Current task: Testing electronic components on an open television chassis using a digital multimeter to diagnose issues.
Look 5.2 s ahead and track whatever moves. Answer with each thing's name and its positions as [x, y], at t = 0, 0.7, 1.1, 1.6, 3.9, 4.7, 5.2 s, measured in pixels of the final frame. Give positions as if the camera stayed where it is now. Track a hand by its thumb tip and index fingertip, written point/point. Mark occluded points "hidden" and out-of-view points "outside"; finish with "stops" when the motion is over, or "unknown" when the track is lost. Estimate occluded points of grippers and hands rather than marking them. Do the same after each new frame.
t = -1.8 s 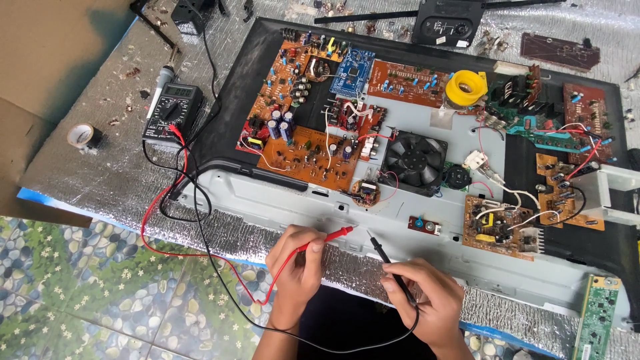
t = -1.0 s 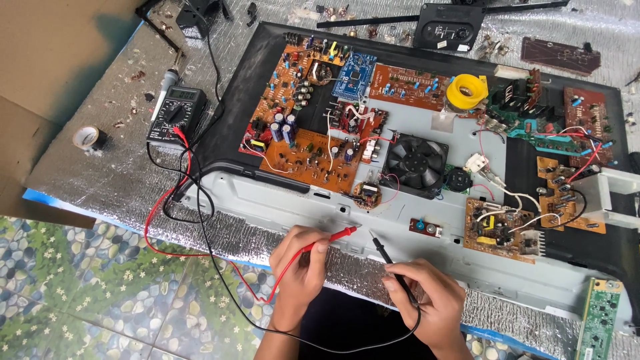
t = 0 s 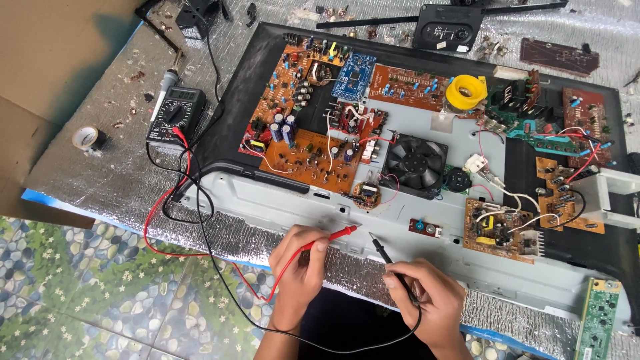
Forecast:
black multimeter probe: [393, 269] [395, 274] [397, 262] [408, 277] [409, 266] [405, 264] [402, 263]
right hand: [386, 278]/[391, 270] [385, 291]/[398, 282] [388, 293]/[388, 274] [398, 288]/[404, 277] [399, 296]/[404, 280] [394, 294]/[397, 282] [392, 291]/[390, 282]

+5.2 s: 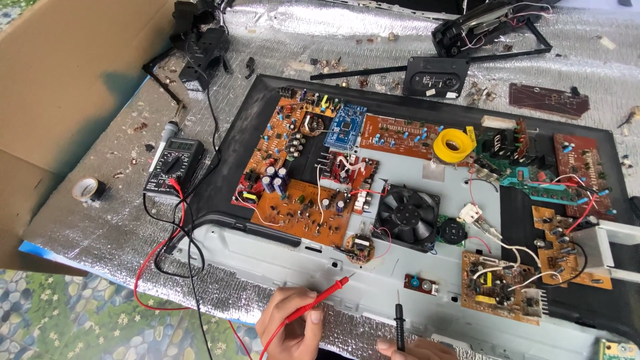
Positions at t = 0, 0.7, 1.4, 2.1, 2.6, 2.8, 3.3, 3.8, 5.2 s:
black multimeter probe: [400, 327] [397, 325] [396, 326] [394, 325] [391, 326] [390, 326] [386, 318] [385, 315] [462, 318]
left hand: [322, 308]/[314, 300] [319, 306]/[311, 300] [320, 308]/[311, 301] [321, 309]/[311, 302] [319, 311]/[309, 301] [320, 314]/[311, 303] [315, 313]/[308, 303] [316, 310]/[307, 299] [300, 353]/outside
right hand: [390, 359]/[388, 350] outside/[386, 348] outside/[390, 351] [393, 356]/[391, 349] [387, 353]/[387, 347] [380, 357]/[384, 345] [379, 351]/[383, 340] [377, 345]/[377, 338] [431, 346]/[426, 335]

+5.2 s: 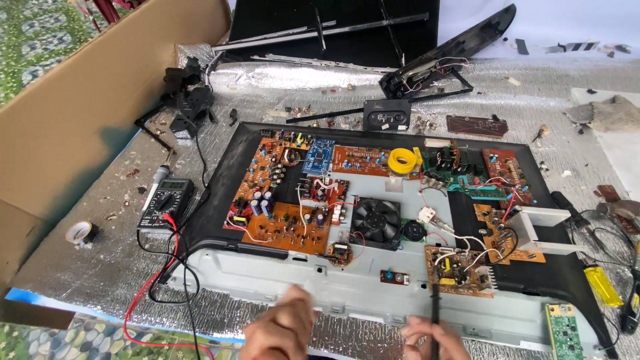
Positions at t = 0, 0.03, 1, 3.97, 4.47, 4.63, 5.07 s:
red multimeter probe: hidden hidden outside hidden hidden hidden [322, 317]
black multimeter probe: [435, 312] [438, 312] hidden [409, 308] [378, 315] [386, 326] [391, 337]
left hand: [291, 321]/[288, 334] [292, 313]/[287, 320] outside unknown
right hand: [413, 343]/[407, 333] [424, 338]/[410, 330] unknown

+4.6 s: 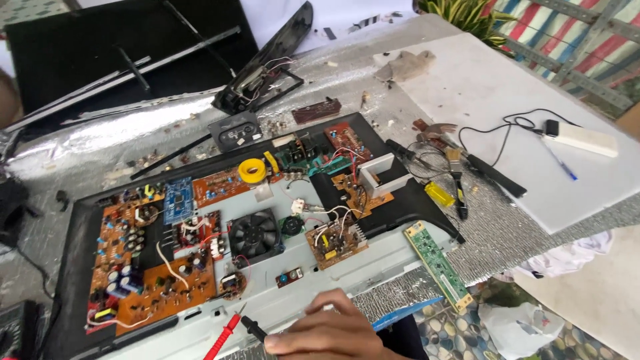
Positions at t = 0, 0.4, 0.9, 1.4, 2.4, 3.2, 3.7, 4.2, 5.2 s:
red multimeter probe: hidden [221, 356] [214, 357] [216, 359] [221, 351] outside outside outside outside
black multimeter probe: [258, 333] [267, 340] [272, 340] [277, 340] [291, 329] [291, 336] [292, 339] [297, 326] [313, 330]
right hand: outside/[272, 351] outside outside outside outside outside outside outside [335, 350]/outside

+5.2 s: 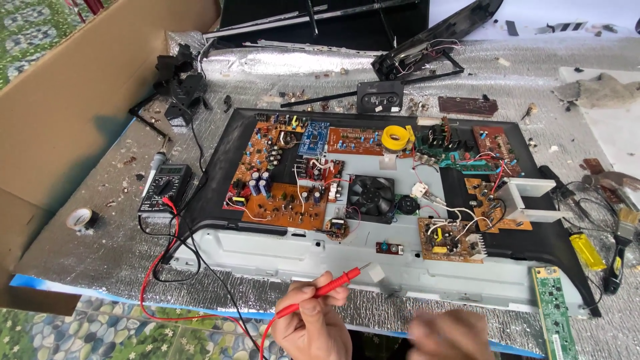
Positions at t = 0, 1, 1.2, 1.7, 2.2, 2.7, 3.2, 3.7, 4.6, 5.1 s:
red multimeter probe: [321, 292] [318, 289] [317, 288] [316, 288] [318, 292] [315, 287] [316, 288] [315, 283] [320, 289] [308, 283]
black multimeter probe: [396, 305] [400, 285] [393, 282] [398, 293] [373, 290] [368, 300] [396, 303] [370, 288] [375, 289] [368, 290]
left hand: [308, 301]/[311, 289] [306, 297]/[307, 286] [305, 297]/[306, 285] [305, 298]/[305, 285] [308, 300]/[308, 291] [303, 297]/[304, 285] [305, 298]/[306, 287] [309, 292]/[308, 283] [312, 298]/[311, 288] [293, 284]/[309, 272]
right hand: [414, 333]/[415, 349] [409, 322]/[411, 319] [403, 331]/[405, 327] [412, 335]/[405, 333] [390, 340]/[391, 331] [385, 340]/[389, 336] [409, 346]/[407, 346] [393, 331]/[391, 325] [390, 326]/[391, 320] [386, 332]/[382, 332]

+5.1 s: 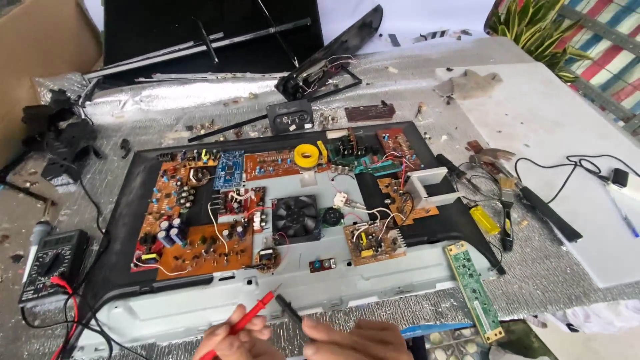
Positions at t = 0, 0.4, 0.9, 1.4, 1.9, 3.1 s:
red multimeter probe: [243, 322] [242, 323] [246, 325] [246, 335] [251, 335] [245, 343]
black multimeter probe: [294, 314] [297, 316] [299, 319] [306, 317] [307, 325] [308, 325]
left hand: [226, 329]/[242, 309] [228, 329]/[244, 310] [228, 335]/[243, 314] [236, 351]/[234, 336] [242, 349]/[238, 335] [232, 359]/[230, 346]
right hand: [317, 353]/[314, 354] [319, 355]/[316, 354] [320, 358]/[314, 352] [328, 358]/[327, 357] [326, 355]/outside outside

